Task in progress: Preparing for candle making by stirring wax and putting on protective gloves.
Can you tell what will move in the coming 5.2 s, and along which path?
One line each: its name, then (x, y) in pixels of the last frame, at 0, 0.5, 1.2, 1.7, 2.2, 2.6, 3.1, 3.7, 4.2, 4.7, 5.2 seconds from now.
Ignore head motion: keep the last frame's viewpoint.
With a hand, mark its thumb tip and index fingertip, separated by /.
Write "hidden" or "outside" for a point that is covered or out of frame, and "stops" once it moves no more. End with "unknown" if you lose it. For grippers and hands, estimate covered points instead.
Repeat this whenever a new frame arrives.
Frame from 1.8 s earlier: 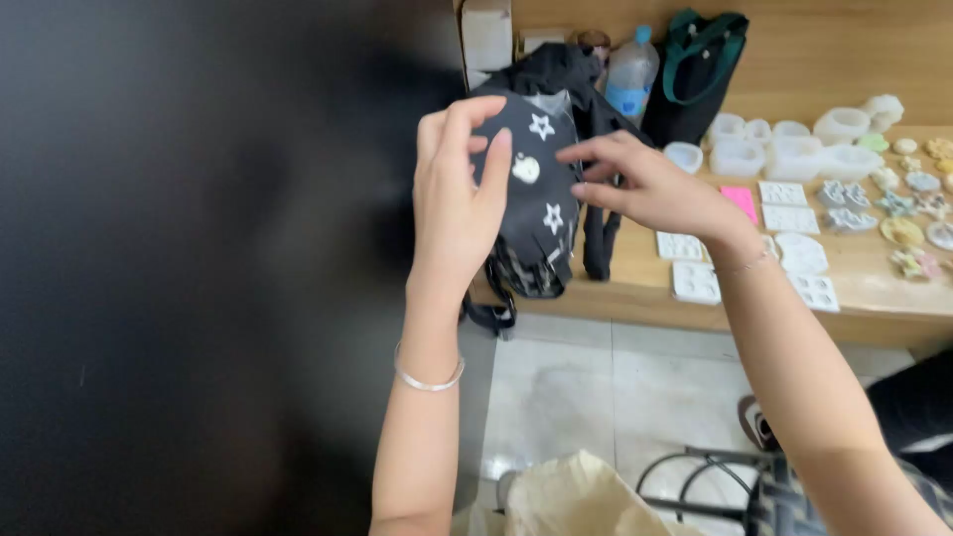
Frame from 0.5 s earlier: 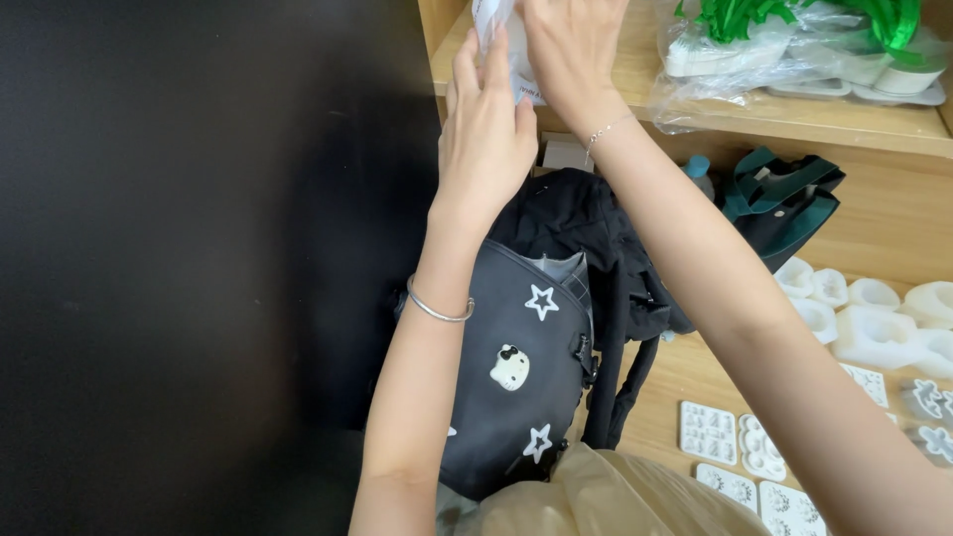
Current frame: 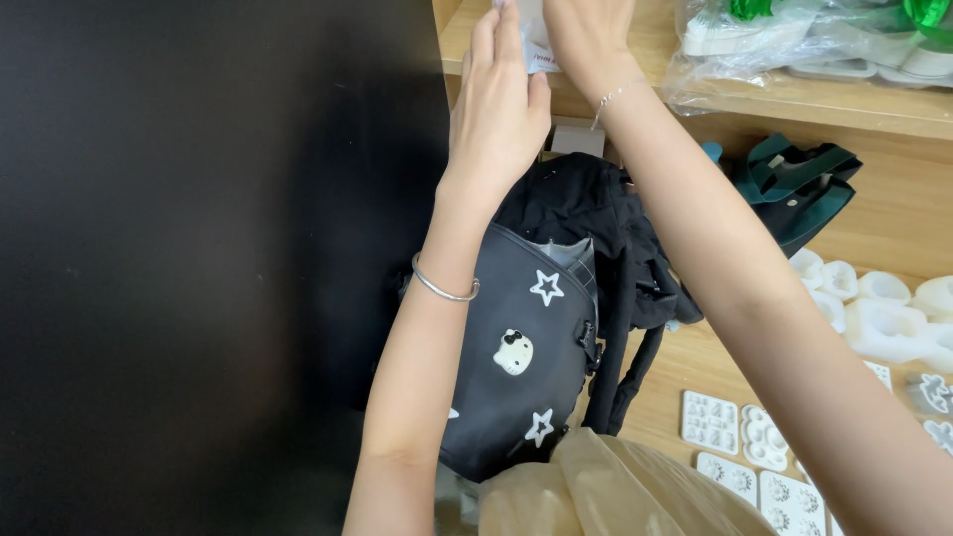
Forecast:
white paper tissue: hidden (524, 48) (921, 385) (754, 354) (651, 236) (655, 311) outside outside hidden hidden outside
white paper tissue: hidden hidden hidden hidden hidden (847, 297) outside outside hidden hidden outside
left hand: (539, 76)/outside (529, 92)/(486, 11) (791, 406)/(714, 200) (758, 343)/(690, 259) (619, 219)/(635, 193) (612, 311)/(628, 255) outside unknown

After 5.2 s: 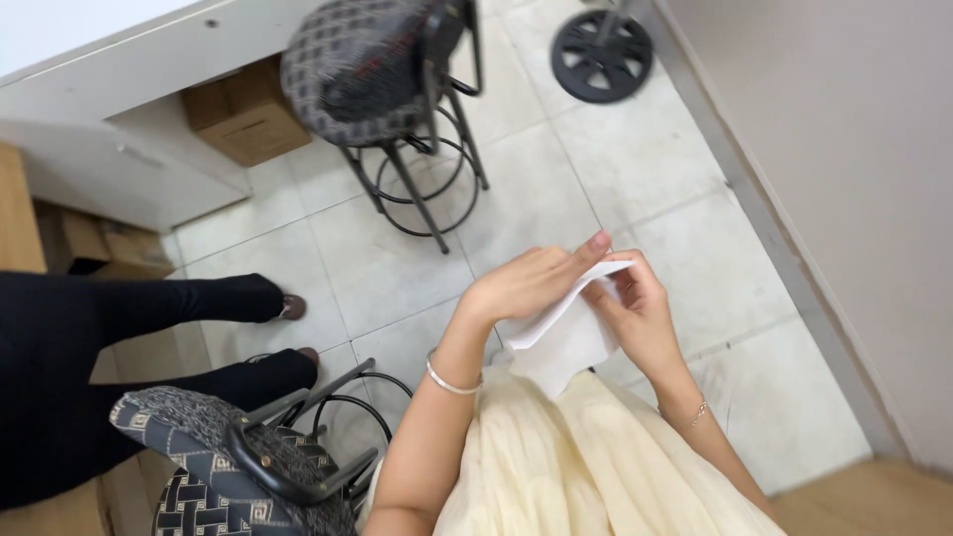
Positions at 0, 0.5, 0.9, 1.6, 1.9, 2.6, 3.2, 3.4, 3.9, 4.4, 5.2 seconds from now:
white paper tissue: (566, 331) (473, 253) (337, 234) (48, 25) outside outside outside outside outside outside outside
white paper tissue: (566, 331) (473, 253) (337, 234) (48, 25) outside outside outside outside outside outside hidden
left hand: (603, 241)/(589, 297) (480, 254)/(436, 202) (285, 187)/(285, 196) outside outside outside (25, 18)/(39, 38) (47, 42)/(70, 53) outside/(2, 16) outside outside
right hand: (589, 282)/(596, 266) (460, 222)/(460, 213) (319, 210)/(316, 195) (98, 25)/outside outside outside outside outside outside outside outside

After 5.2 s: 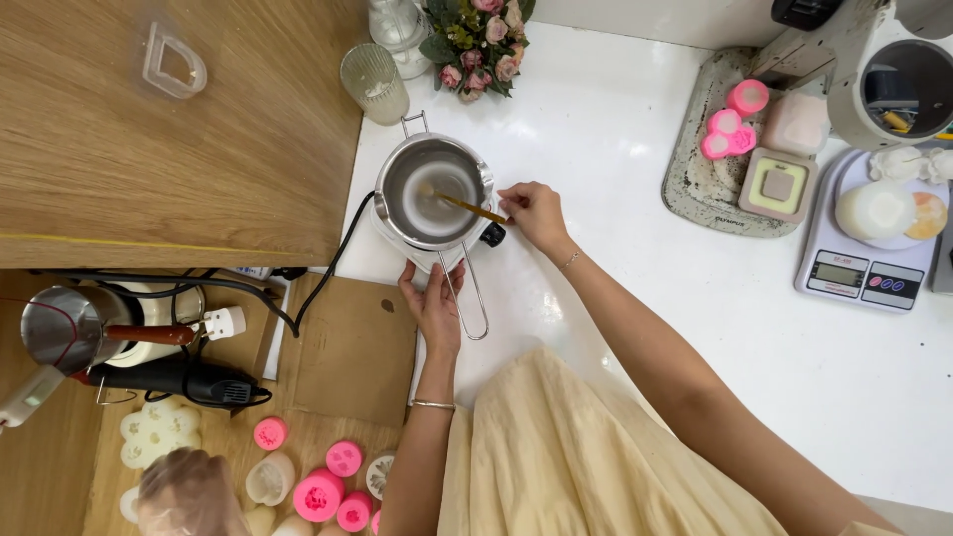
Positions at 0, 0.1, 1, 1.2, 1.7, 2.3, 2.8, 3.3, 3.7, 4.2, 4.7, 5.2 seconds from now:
white paper tissue: (500, 203) (500, 205) (499, 209) (501, 207) (501, 202) hidden hidden hidden hidden hidden hidden (596, 224)
white electric hot plate: (442, 238) (442, 239) (443, 242) (444, 242) (442, 245) (442, 243) (441, 242) (441, 242) (434, 243) (514, 225) stops
left hand: (436, 268)/(416, 258) (437, 269)/(417, 258) (439, 269)/(418, 257) (439, 270)/(421, 257) (438, 273)/(419, 260) (441, 286)/(410, 269) (440, 330)/(419, 308) (439, 308)/(407, 283) (443, 285)/(420, 253) (418, 293)/(398, 266) (431, 361)/(399, 355) (652, 427)/(641, 424)
right hand: (503, 201)/(499, 196) (504, 207)/(499, 201) (506, 211)/(502, 206) (507, 205)/(502, 200) (507, 190)/(506, 190) (490, 258)/(505, 237) (497, 251)/(506, 240) (504, 232)/(506, 202) (506, 237)/(494, 198) (520, 238)/(518, 199) outside (747, 502)/(753, 481)

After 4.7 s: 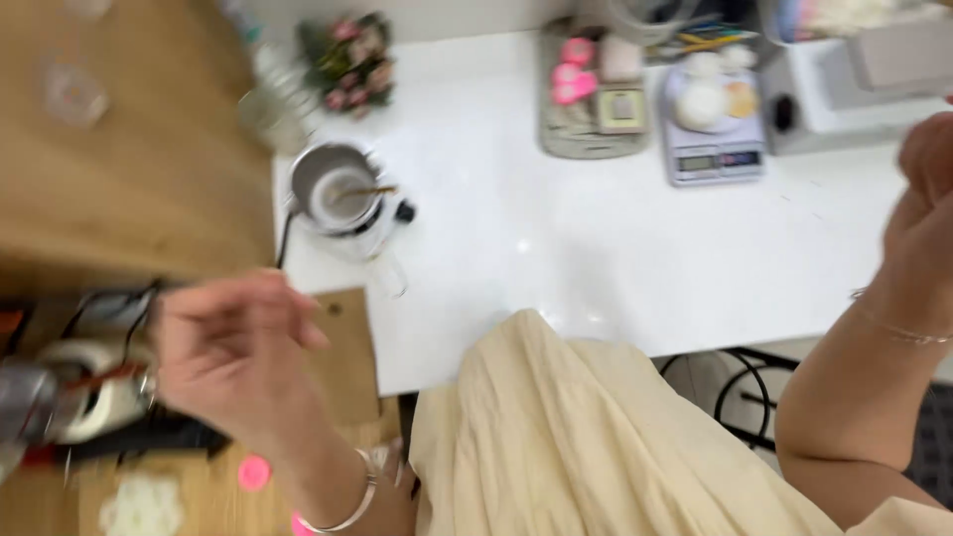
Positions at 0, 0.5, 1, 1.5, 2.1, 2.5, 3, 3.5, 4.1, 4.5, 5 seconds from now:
white latex glove: hidden hidden outside outside (820, 187) (704, 215) (733, 246) (681, 235) (716, 272) (723, 242) (710, 225)
left hand: (277, 279)/(245, 279) (587, 358)/(581, 361) unknown
right hand: outside/(913, 197) (705, 409)/(707, 391) (897, 111)/(884, 124) outside (802, 171)/(821, 156) (735, 245)/(731, 229) (727, 272)/(739, 236) (716, 278)/(724, 274) (707, 253)/(719, 247) (700, 224)/(706, 215) (708, 216)/(739, 202)

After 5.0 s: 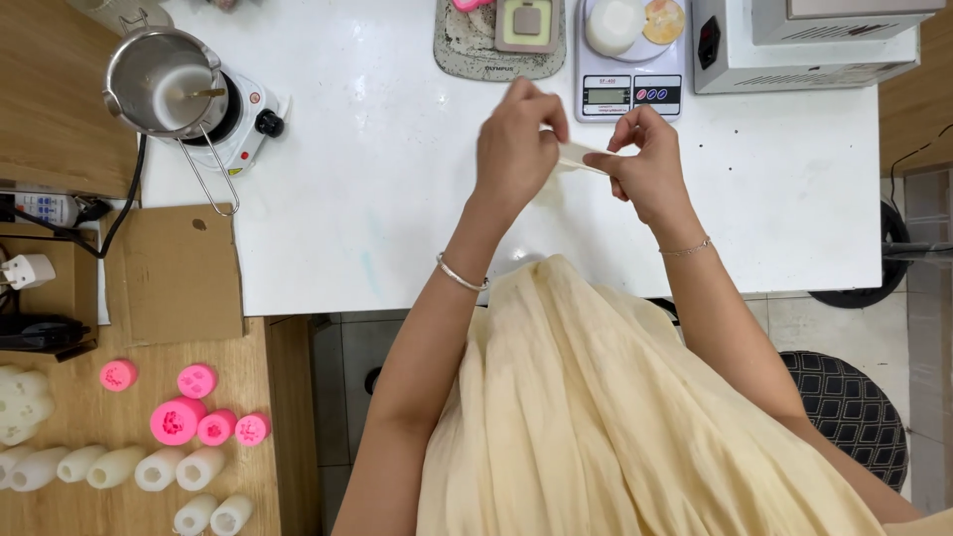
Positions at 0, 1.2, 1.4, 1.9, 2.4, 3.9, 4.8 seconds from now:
white latex glove: (569, 164) (491, 213) (491, 205) (471, 181) (451, 126) (493, 177) (493, 177)
left hand: (559, 140)/(564, 140) (474, 229)/(495, 228) (487, 224)/(500, 224) (451, 168)/(480, 173) (426, 116)/(440, 90) (534, 175)/(547, 140) (552, 171)/(556, 160)
right hand: (586, 156)/(617, 141) (496, 250)/(502, 247) (501, 241)/(507, 244) (498, 227)/(499, 230) (465, 207)/(468, 210) (586, 99)/(581, 87) (581, 159)/(574, 169)

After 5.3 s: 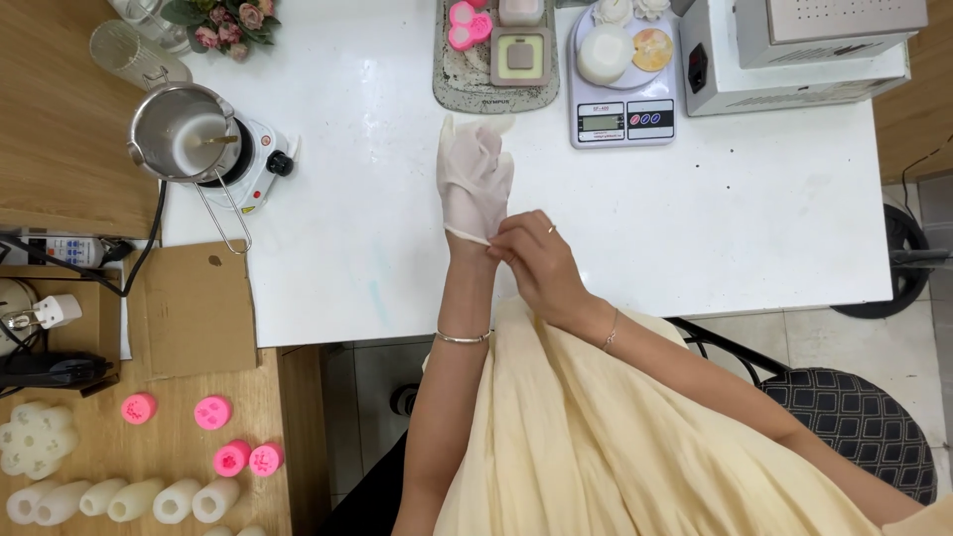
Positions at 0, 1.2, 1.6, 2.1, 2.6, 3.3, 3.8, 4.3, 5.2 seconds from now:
white latex glove: (475, 176) (481, 192) (484, 173) (494, 154) (524, 205) (557, 220) (531, 190) (510, 207) (497, 190)
left hand: (466, 144)/(466, 118) (546, 183)/(530, 138) (526, 134)/(523, 76) (577, 129)/(568, 58) (573, 188)/(580, 148) (591, 196)/(593, 151) (537, 153)/(556, 136) (491, 153)/(522, 159) (567, 161)/(575, 145)
right hand: (498, 251)/(497, 244) (582, 163)/(581, 172) (503, 234)/(510, 222) (530, 225)/(526, 226) (594, 114)/(588, 125) (624, 94)/(622, 106) (588, 138)/(610, 97) (533, 214)/(533, 222) (581, 120)/(575, 123)

